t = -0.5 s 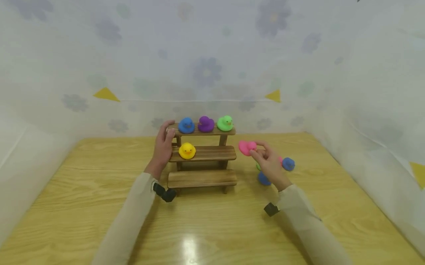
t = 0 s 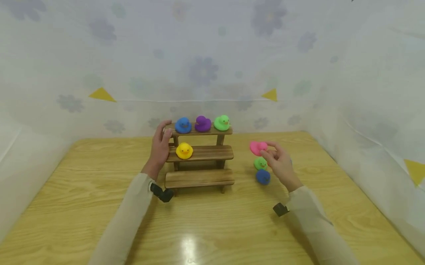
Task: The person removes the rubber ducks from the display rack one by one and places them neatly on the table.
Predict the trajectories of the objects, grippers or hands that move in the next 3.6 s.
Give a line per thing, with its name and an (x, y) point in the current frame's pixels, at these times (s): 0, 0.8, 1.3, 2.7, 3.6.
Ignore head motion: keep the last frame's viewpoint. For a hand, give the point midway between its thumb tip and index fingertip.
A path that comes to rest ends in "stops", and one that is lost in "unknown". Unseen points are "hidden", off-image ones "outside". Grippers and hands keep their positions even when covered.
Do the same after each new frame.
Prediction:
pink rubber duck: (258, 148) (276, 158) (278, 173) (277, 174) (275, 178)
right hand: (263, 148) (280, 156) (281, 172) (282, 176) (258, 163)

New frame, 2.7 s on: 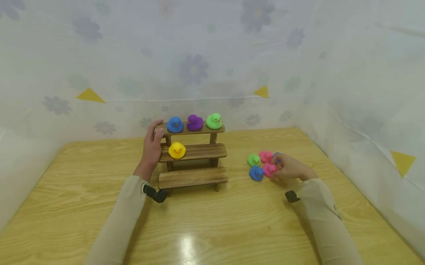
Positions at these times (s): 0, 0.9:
right hand: (275, 172) (251, 160)

